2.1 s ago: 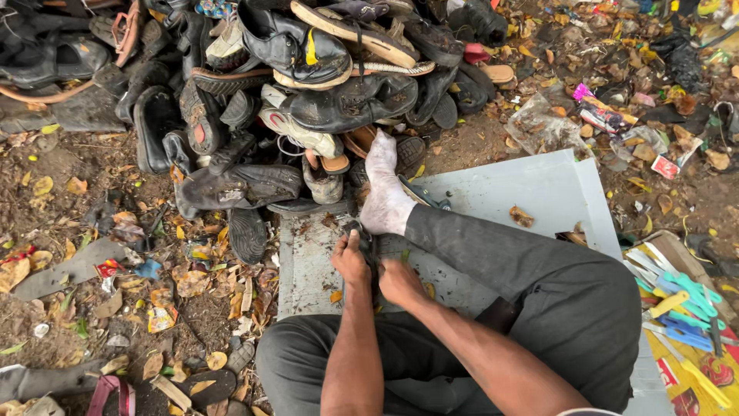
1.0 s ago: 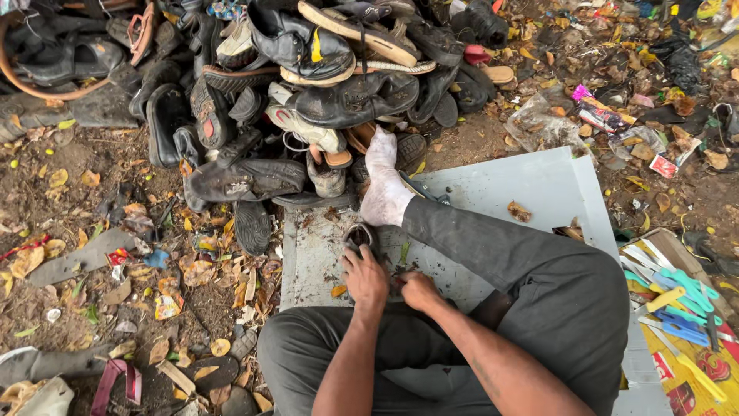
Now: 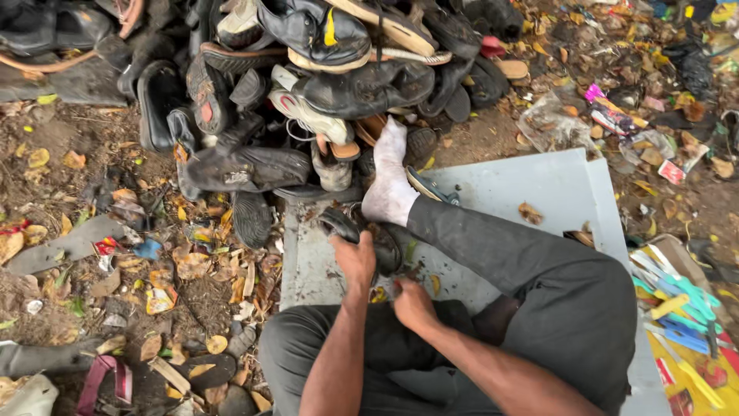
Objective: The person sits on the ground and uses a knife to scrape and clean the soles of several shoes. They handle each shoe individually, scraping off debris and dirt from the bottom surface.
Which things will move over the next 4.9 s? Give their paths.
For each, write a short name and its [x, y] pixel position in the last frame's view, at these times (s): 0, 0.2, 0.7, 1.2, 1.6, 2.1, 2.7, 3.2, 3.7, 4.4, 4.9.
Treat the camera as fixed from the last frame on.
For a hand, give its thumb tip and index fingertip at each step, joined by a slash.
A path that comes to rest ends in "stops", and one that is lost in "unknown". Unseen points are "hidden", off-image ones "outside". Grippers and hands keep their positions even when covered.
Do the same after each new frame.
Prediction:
small knife: [395, 289] [395, 291] [369, 236] [359, 230] [358, 230] [378, 291] [402, 267] [408, 257] [397, 255] [379, 264] [405, 224]
small dark brown shoe: [376, 245] [375, 243] [367, 247] [355, 243] [355, 242] [366, 243] [366, 243] [363, 241] outside hidden hidden
black shoe sole piece: [339, 225] [330, 229] [321, 234] [320, 232] [323, 229] [294, 247] hidden hidden hidden hidden hidden
large dusty black shoe: [245, 170] [245, 170] [245, 170] [245, 170] [245, 170] [245, 170] [245, 170] [245, 170] [245, 170] [242, 166] [295, 220]
left hand: [364, 230]/[344, 232] [353, 232]/[344, 235] [340, 234]/[321, 241] [338, 235]/[325, 238] [337, 238]/[323, 239] [303, 247]/[284, 250] [246, 307]/[231, 289] [375, 261]/[365, 267] [11, 303]/[36, 282] [271, 147]/[269, 158] [314, 252]/[303, 248]
right hand: [398, 291]/[396, 283] [391, 290]/[392, 292] [385, 249]/[381, 237] [374, 247]/[361, 228] [369, 248]/[356, 232] [400, 299]/[378, 281] [420, 279]/[411, 263] [422, 269]/[416, 253] [412, 275]/[406, 254] [400, 280]/[391, 263] [417, 242]/[414, 224]

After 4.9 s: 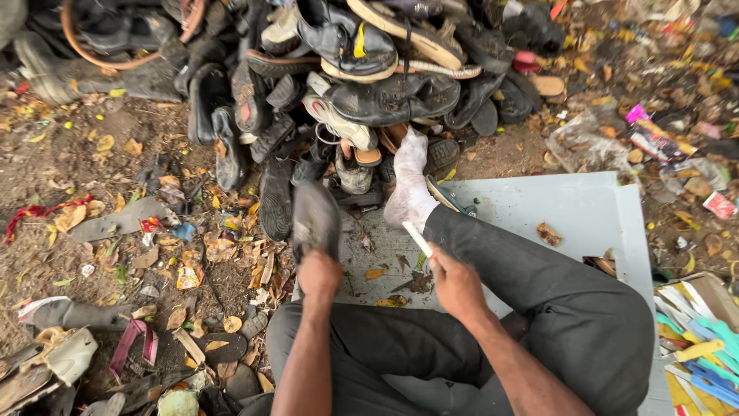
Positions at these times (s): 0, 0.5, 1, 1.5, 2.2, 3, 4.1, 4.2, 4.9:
small knife: [419, 240] [432, 261] [393, 288] [367, 267] [368, 273] [376, 307] [398, 338] [400, 349] [408, 348]
large dusty black shoe: [315, 225] [351, 254] [354, 252] [351, 250] [348, 252] [353, 254] [381, 269] [381, 268] [390, 274]
left hand: [329, 258]/[320, 253] [355, 279]/[354, 280] [364, 274]/[363, 274] [361, 282]/[360, 280] [360, 280]/[359, 279] [357, 270]/[353, 267] [394, 286]/[396, 285] [396, 288]/[397, 288] [407, 328]/[399, 313]
right hand: [430, 260]/[428, 242] [443, 285]/[442, 263] [412, 302]/[411, 295] [382, 281]/[387, 281] [381, 286]/[381, 282] [376, 305]/[379, 312] [400, 347]/[397, 356] [403, 363]/[400, 373] [412, 355]/[407, 363]

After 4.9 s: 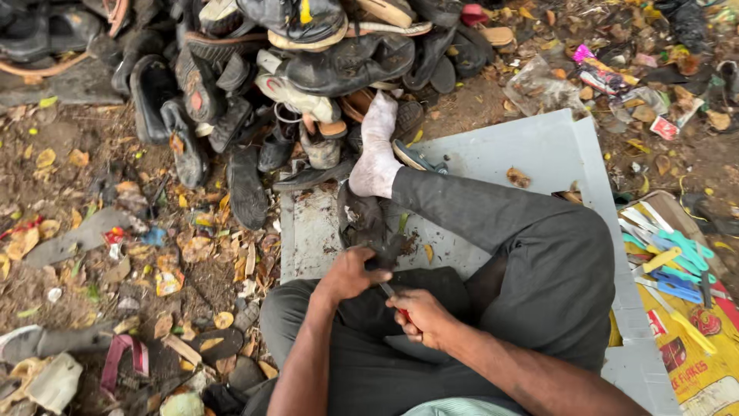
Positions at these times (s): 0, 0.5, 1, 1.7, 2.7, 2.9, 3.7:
small knife: [390, 294] [425, 292] [428, 279] [420, 272] [408, 261] [391, 234] [376, 236]
large dusty black shoe: [364, 228] [382, 228] [389, 227] [389, 220] [350, 246] [342, 240] [334, 236]
left hand: [386, 273]/[377, 262] [423, 257]/[415, 255] [425, 244]/[426, 244] [402, 223]/[400, 220] [385, 248]/[384, 240] [372, 223]/[367, 218] [359, 220]/[358, 227]
right hand: [395, 299]/[391, 307] [426, 298]/[425, 308] [429, 287]/[432, 291] [417, 282]/[420, 284] [405, 259]/[409, 266] [392, 235]/[391, 241] [375, 242]/[379, 247]

